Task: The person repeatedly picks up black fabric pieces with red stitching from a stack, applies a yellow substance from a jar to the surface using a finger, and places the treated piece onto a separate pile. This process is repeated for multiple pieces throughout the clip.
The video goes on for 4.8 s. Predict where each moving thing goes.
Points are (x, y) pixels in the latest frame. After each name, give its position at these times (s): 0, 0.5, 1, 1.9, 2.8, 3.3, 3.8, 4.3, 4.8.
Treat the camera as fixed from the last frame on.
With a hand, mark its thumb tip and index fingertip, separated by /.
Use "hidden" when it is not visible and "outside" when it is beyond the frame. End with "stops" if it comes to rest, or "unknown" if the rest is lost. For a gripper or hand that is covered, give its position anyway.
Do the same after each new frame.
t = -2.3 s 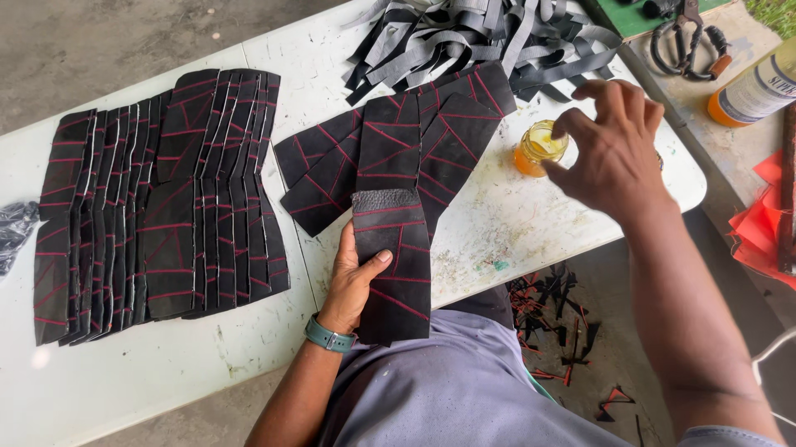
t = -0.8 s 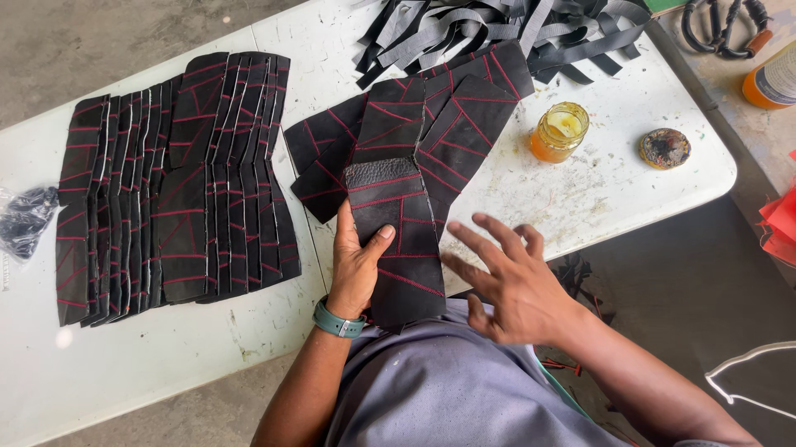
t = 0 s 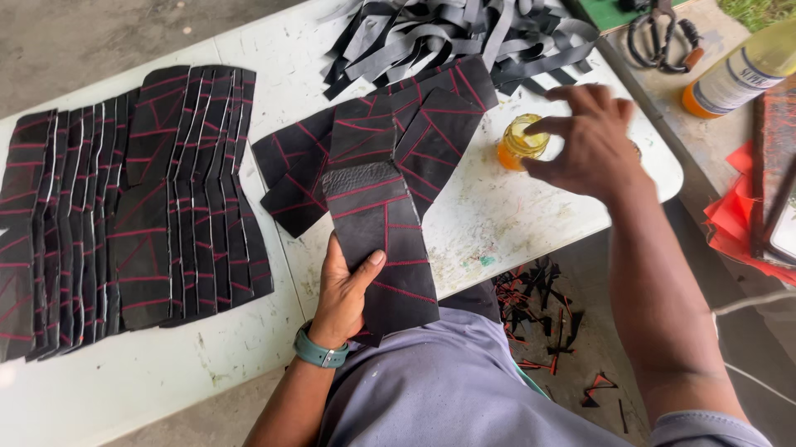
black fabric piece with red stitching: (371, 199) (367, 187) (360, 188) outside (135, 191) (147, 190) stops
black fabric piece with red stitching: (429, 159) (429, 159) (429, 159) (429, 159) (429, 159) (429, 159) (429, 173) (396, 190) (411, 191)
left hand: (380, 254)/(367, 216) (380, 232)/(357, 195) (374, 227)/(345, 188) outside (100, 252)/(87, 231) (142, 243)/(95, 227) (440, 168)/(405, 144) (389, 163)/(383, 130) (393, 191)/(378, 114)
right hand: (528, 169)/(531, 140) (482, 289)/(439, 223) (483, 315)/(441, 276) (509, 279)/(499, 225) (492, 271)/(478, 224) (556, 187)/(559, 133) (520, 170)/(523, 140) (546, 181)/(543, 150) (548, 189)/(508, 102)

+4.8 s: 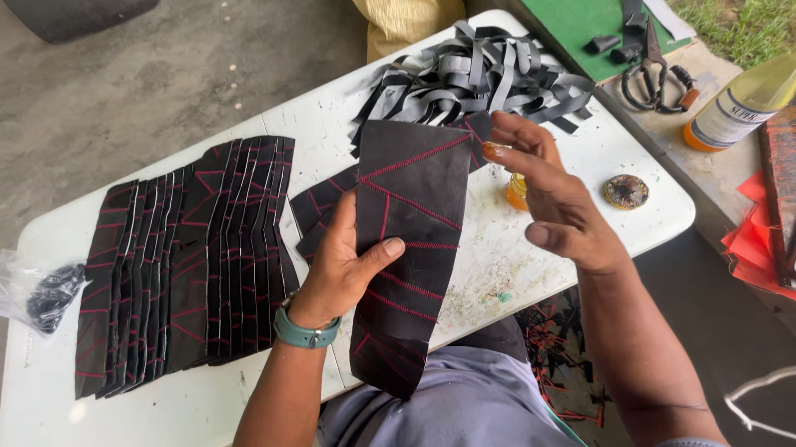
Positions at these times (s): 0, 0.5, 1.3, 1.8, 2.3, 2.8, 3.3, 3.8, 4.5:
left hand: (402, 242)/(388, 178) (400, 245)/(385, 183) (398, 230)/(379, 176) (398, 220)/(377, 169) (397, 215)/(375, 167) (390, 172)/(366, 147) (417, 284)/(411, 251) (408, 278)/(396, 245) (414, 270)/(403, 243)
right hand: (534, 239)/(496, 167) (499, 242)/(474, 172) (484, 326)/(443, 288) (474, 295)/(438, 283) (473, 296)/(437, 284) (433, 301)/(470, 221) (526, 211)/(528, 181) (535, 200)/(534, 180) (480, 280)/(451, 244)

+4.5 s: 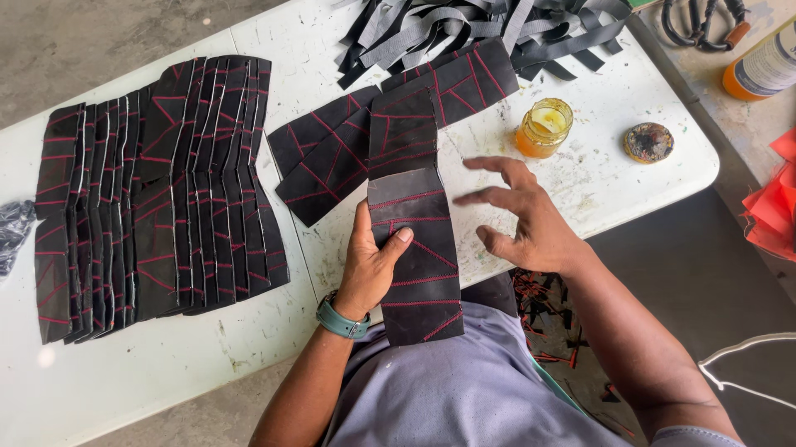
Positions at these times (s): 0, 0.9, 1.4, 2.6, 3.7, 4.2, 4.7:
black fabric piece with red stitching: (408, 199) (391, 186) (384, 187) (379, 184) outside outside (135, 185)
left hand: (410, 228)/(398, 197) (405, 241)/(394, 196) (414, 245)/(402, 205) (400, 237)/(390, 195) outside outside (97, 221)/(92, 202)
right hand: (484, 241)/(453, 200) (464, 278)/(473, 196) (471, 272)/(448, 210) (485, 327)/(450, 271) (503, 281)/(501, 228) (499, 273)/(500, 214) (497, 261)/(498, 203)

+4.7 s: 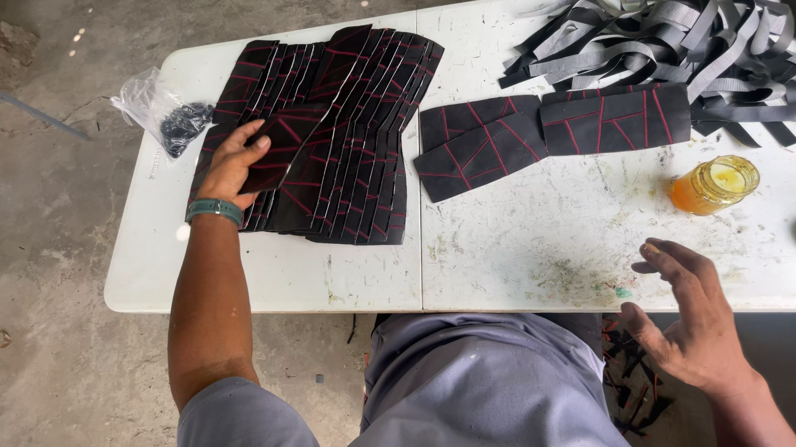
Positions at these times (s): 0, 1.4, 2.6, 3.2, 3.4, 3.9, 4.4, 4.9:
black fabric piece with red stitching: (542, 132) (619, 103) (683, 209) (682, 207) (686, 206) (670, 211) (666, 214) (635, 211)
left hand: (268, 138)/(265, 120) (596, 122)/(577, 100) (572, 182)/(580, 107) (574, 180)/(582, 105) (573, 175)/(579, 99) (566, 169)/(563, 96) (572, 168)/(569, 95) (561, 168)/(560, 102)
right hand: (624, 306)/(650, 250) (734, 226)/(758, 160) outside outside/(774, 13) (757, 166)/(758, 46) (641, 224)/(663, 144) (611, 275)/(620, 206) (613, 308)/(627, 262)

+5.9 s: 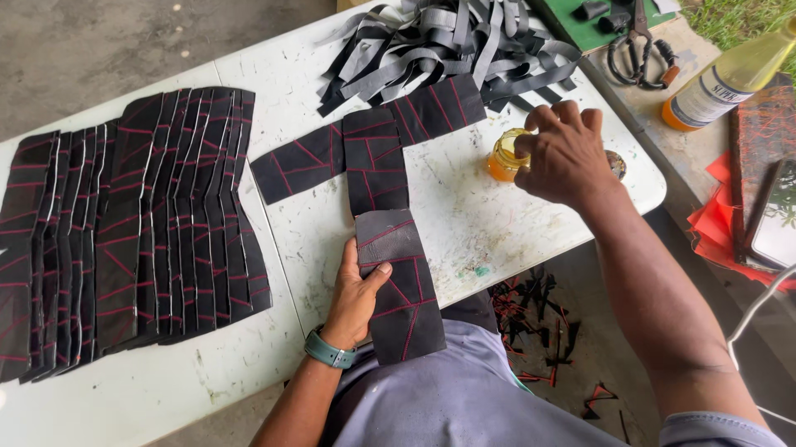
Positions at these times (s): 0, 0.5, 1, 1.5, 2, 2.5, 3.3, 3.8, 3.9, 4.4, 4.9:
black fabric piece with red stitching: (386, 223) (386, 225) (387, 227) (380, 220) (378, 226) (385, 214) (382, 210) (376, 207) stops
left hand: (390, 265)/(382, 234) (390, 267)/(374, 227) (391, 263)/(372, 221) (385, 252)/(364, 213) (388, 285)/(380, 243) (396, 272)/(381, 231) (402, 253)/(381, 220) (395, 249)/(370, 214) (394, 249)/(370, 214) (392, 244)/(363, 202) (394, 251)/(365, 205)
right hand: (527, 177)/(523, 163) (495, 190)/(504, 144) (446, 258)/(414, 201) (454, 300)/(428, 243) (525, 182)/(524, 149) (518, 186)/(517, 155) (472, 270)/(435, 216) (481, 295)/(442, 267) (481, 292)/(438, 245) (483, 311)/(442, 289) (482, 302)/(444, 284)

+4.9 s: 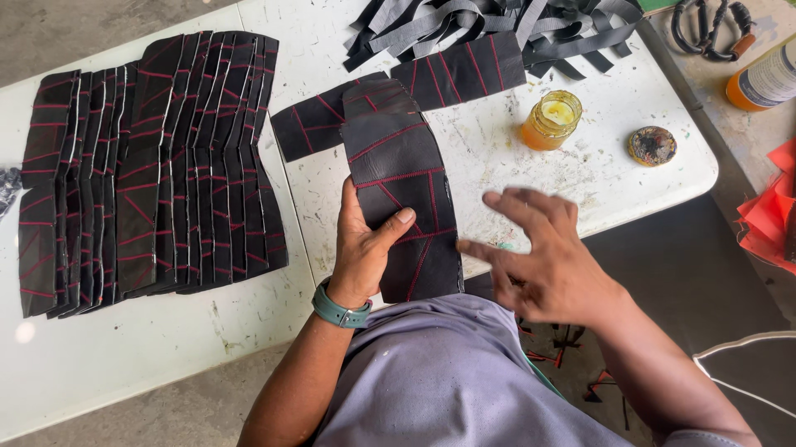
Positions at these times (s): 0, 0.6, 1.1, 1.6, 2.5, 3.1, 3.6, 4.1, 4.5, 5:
black fabric piece with red stitching: (394, 164) (390, 162) (395, 169) (388, 169) (121, 177) (60, 105) (134, 169) (130, 144) stops
black fabric piece with red stitching: (405, 84) (405, 84) (405, 84) (405, 84) (405, 84) (405, 84) (405, 84) (398, 95) (418, 139) (430, 144)
left hand: (412, 212)/(384, 161) (406, 207)/(380, 163) (409, 216)/(384, 168) (400, 213)/(375, 167) (108, 244)/(24, 149) (28, 102)/(17, 85) (116, 207)/(101, 193) (170, 138)/(137, 107) (374, 104)/(361, 77) (449, 100)/(432, 75)
right hand: (500, 272)/(463, 250) (501, 287)/(472, 260) (482, 286)/(456, 246) (488, 307)/(467, 290) (489, 279)/(480, 243) (484, 272)/(468, 233) (470, 268)/(456, 230) (328, 130)/(326, 67) (394, 214)/(371, 157) (553, 146)/(558, 117)

